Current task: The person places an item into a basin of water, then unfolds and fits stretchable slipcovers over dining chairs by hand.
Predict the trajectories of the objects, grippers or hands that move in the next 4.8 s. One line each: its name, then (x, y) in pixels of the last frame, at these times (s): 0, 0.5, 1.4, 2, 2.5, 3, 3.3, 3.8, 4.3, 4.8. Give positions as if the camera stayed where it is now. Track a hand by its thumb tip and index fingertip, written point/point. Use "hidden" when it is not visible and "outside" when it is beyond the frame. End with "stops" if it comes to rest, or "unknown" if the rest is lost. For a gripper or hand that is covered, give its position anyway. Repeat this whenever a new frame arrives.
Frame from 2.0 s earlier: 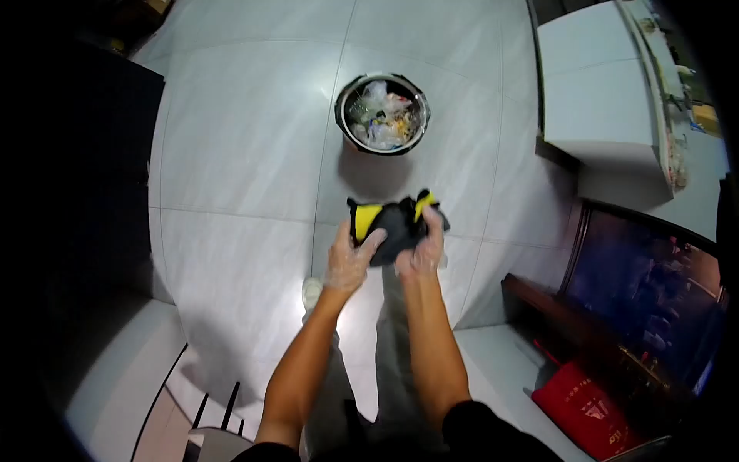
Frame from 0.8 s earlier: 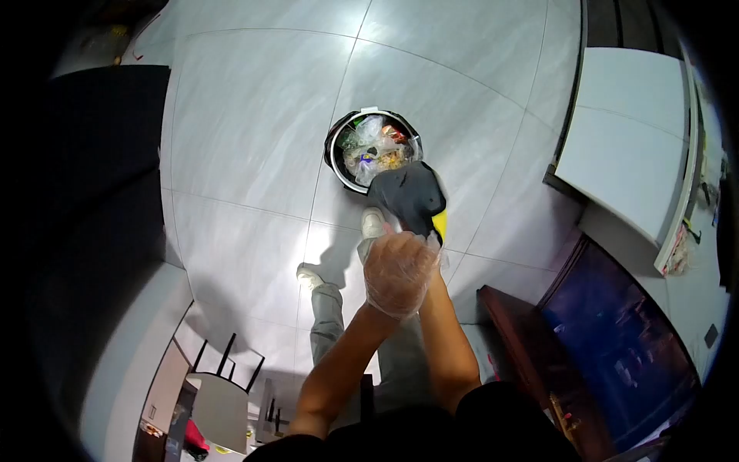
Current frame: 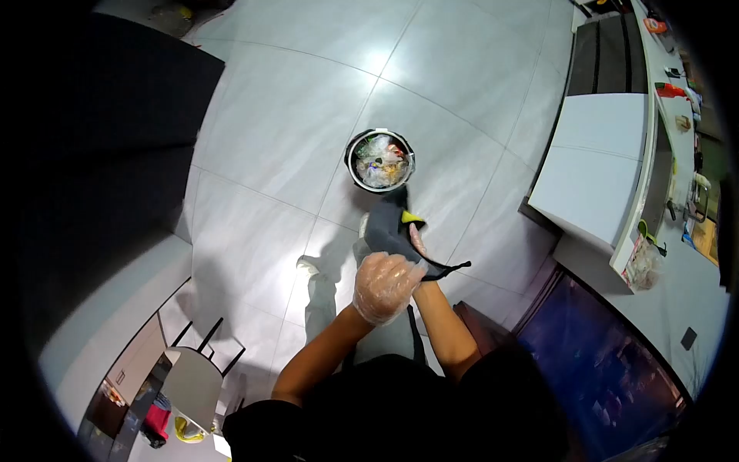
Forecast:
gray and yellow cleaning cloth: (395, 231) (343, 294) (280, 418) (240, 425) (253, 433) (253, 449) stops
left hand: (414, 277)/(421, 270) (282, 412)/(280, 416) (284, 453)/(282, 454) (241, 454)/(241, 454) (255, 458)/(256, 459) outside outside outside (223, 452)/(223, 450) (175, 431)/(174, 428)
right hand: (414, 226)/(389, 225) (340, 301)/(327, 272) (278, 448)/(273, 440) (242, 451)/(239, 450) (253, 454)/(252, 454) outside outside outside (207, 438)/(207, 435) (169, 420)/(170, 418)

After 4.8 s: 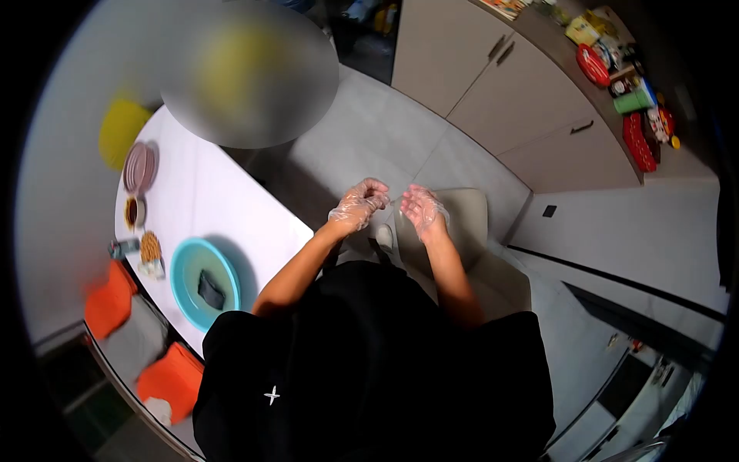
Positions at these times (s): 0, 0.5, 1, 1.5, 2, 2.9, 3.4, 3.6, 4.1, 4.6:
yellow stretch slipcover: (237, 72) (237, 72) (240, 65) (241, 60) (285, 112) (354, 210) (347, 238) (344, 234) (350, 239) (359, 255)
left hand: (384, 198)/(385, 192) (326, 90)/(327, 89) (260, 39)/(258, 52) (234, 28)/(240, 36) (278, 56)/(277, 65) (399, 215)/(405, 230) (393, 263)/(397, 265) (389, 267)/(394, 270) (388, 265)/(391, 270) (394, 283)/(407, 292)
right hand: (416, 191)/(412, 187) (381, 105)/(381, 104) (302, 42)/(302, 43) (271, 22)/(275, 32) (240, 84)/(240, 98) (343, 217)/(342, 224) (322, 249)/(324, 250) (321, 245)/(322, 246) (329, 255)/(327, 257) (339, 272)/(334, 277)

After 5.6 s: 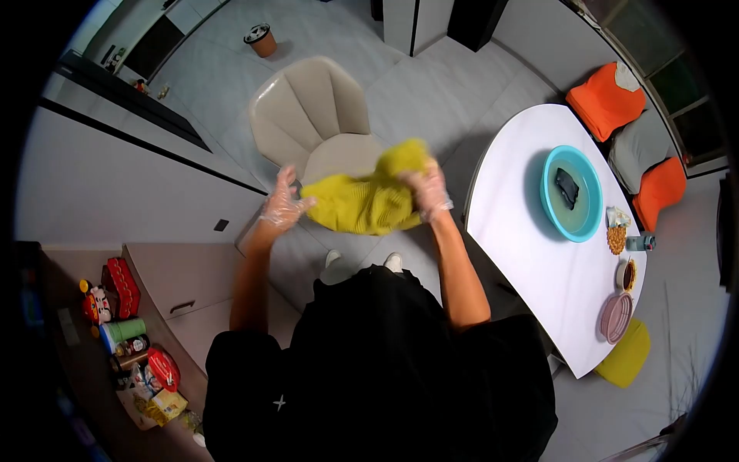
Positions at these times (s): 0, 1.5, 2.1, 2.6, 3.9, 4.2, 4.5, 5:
yellow stretch slipcover: (367, 199) (289, 164) (300, 140) (223, 141) (238, 167) (237, 144) (240, 133) (250, 141)
beige dining chair: (321, 127) (321, 127) (321, 127) (321, 127) (321, 127) (307, 127) (307, 117) (304, 116)
left hand: (313, 196)/(297, 173) (214, 175)/(214, 161) (223, 153)/(228, 160) (174, 136)/(187, 121) (234, 149)/(234, 136) (246, 110)/(257, 106) (251, 101)/(264, 95) (252, 105)/(262, 98)
right hand: (404, 172)/(403, 162) (385, 114)/(391, 118) (421, 58)/(420, 60) (250, 210)/(251, 165) (254, 143)/(259, 130) (253, 129)/(258, 118) (251, 137)/(257, 132) (251, 141)/(285, 143)

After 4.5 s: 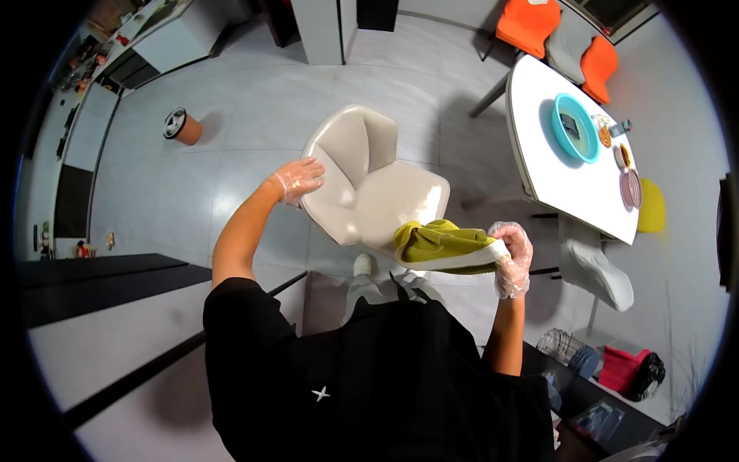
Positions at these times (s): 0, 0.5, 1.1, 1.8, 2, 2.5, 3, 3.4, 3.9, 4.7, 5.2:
yellow stretch slipcover: (448, 247) (489, 250) (546, 278) (528, 283) (507, 274) (459, 243) (434, 160) (432, 152) (419, 170) (404, 188) (425, 154)
beige dining chair: (369, 179) (374, 181) (429, 161) (440, 131) stops
left hand: (303, 196)/(319, 180) (307, 199)/(316, 185) (457, 223)/(442, 206) (452, 250)/(455, 245) (445, 283)/(435, 265) (330, 225)/(326, 213) (354, 94)/(355, 93) (398, 89)/(394, 92) (369, 115)/(377, 125) (344, 134)/(340, 142) (399, 120)/(390, 112)
right hand: (490, 245)/(495, 237) (558, 252)/(558, 234) (575, 282)/(580, 272) (595, 286)/(592, 278) (575, 257)/(572, 249) (551, 253)/(544, 242) (522, 190)/(516, 192) (526, 158)/(518, 159) (478, 184)/(474, 197) (474, 228)/(468, 229) (449, 172)/(458, 165)

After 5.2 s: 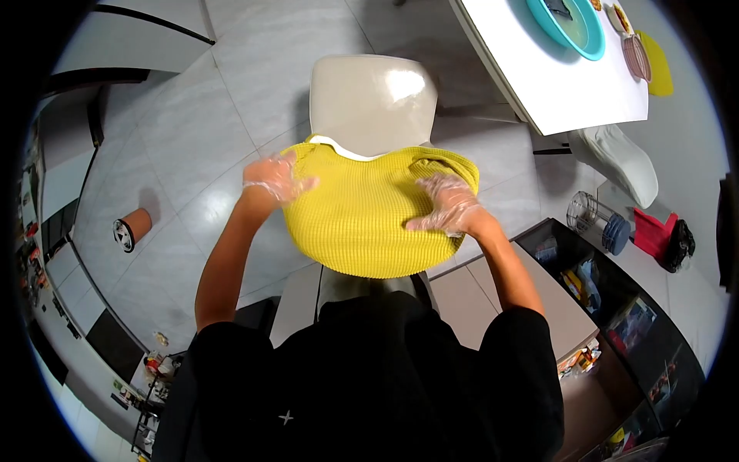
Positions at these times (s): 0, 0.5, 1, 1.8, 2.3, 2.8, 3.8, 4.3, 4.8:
yellow stretch slipcover: (372, 210) (369, 210) (371, 189) (376, 202) (373, 203) (379, 201) (384, 198) (395, 126) (388, 116)
beige dining chair: (372, 113) (372, 113) (372, 113) (372, 113) (372, 113) (372, 113) (384, 124) (377, 156) (377, 156)
left hand: (308, 178)/(288, 163) (312, 208)/(306, 188) (314, 142)/(305, 146) (305, 183)/(303, 177) (290, 119)/(289, 112) (299, 151)/(292, 149) (305, 207)/(294, 192) (288, 146)/(297, 142) (300, 125)/(300, 115)
right hand: (418, 220)/(424, 184) (415, 192)/(419, 193) (439, 92)/(444, 89) (462, 154)/(465, 155) (432, 165)/(443, 150) (436, 158)/(441, 154) (457, 206)/(476, 191) (495, 152)/(476, 142) (470, 148)/(459, 138)

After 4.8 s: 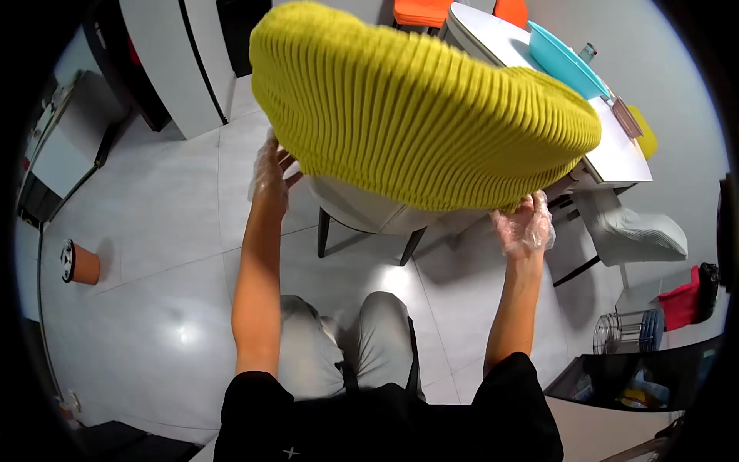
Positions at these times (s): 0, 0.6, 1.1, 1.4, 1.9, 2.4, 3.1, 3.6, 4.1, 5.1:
yellow stretch slipcover: (413, 115) (410, 123) (385, 128) (403, 111) (415, 108) (398, 123) (271, 99) (271, 99) (272, 104) (287, 180)
beige dining chair: (372, 213) (372, 213) (372, 213) (382, 191) (381, 181) (395, 196) (349, 198) (307, 214) (298, 223) (298, 223)
left hand: (272, 131)/(279, 139) (255, 155)/(270, 143) (290, 189)/(296, 192) (274, 179)/(281, 169) (314, 185)/(308, 187) (438, 257)/(369, 204) (257, 227)/(252, 230) (260, 246)/(232, 233) (195, 203)/(205, 197) (224, 295)/(234, 287)
right hand: (537, 185)/(518, 177) (544, 200)/(529, 182) (442, 221)/(434, 220) (446, 214)/(441, 208) (450, 206)/(446, 208) (533, 145)/(507, 132) (358, 196)/(392, 172) (375, 201)/(407, 196) (374, 156)/(372, 159) (406, 247)/(399, 248)

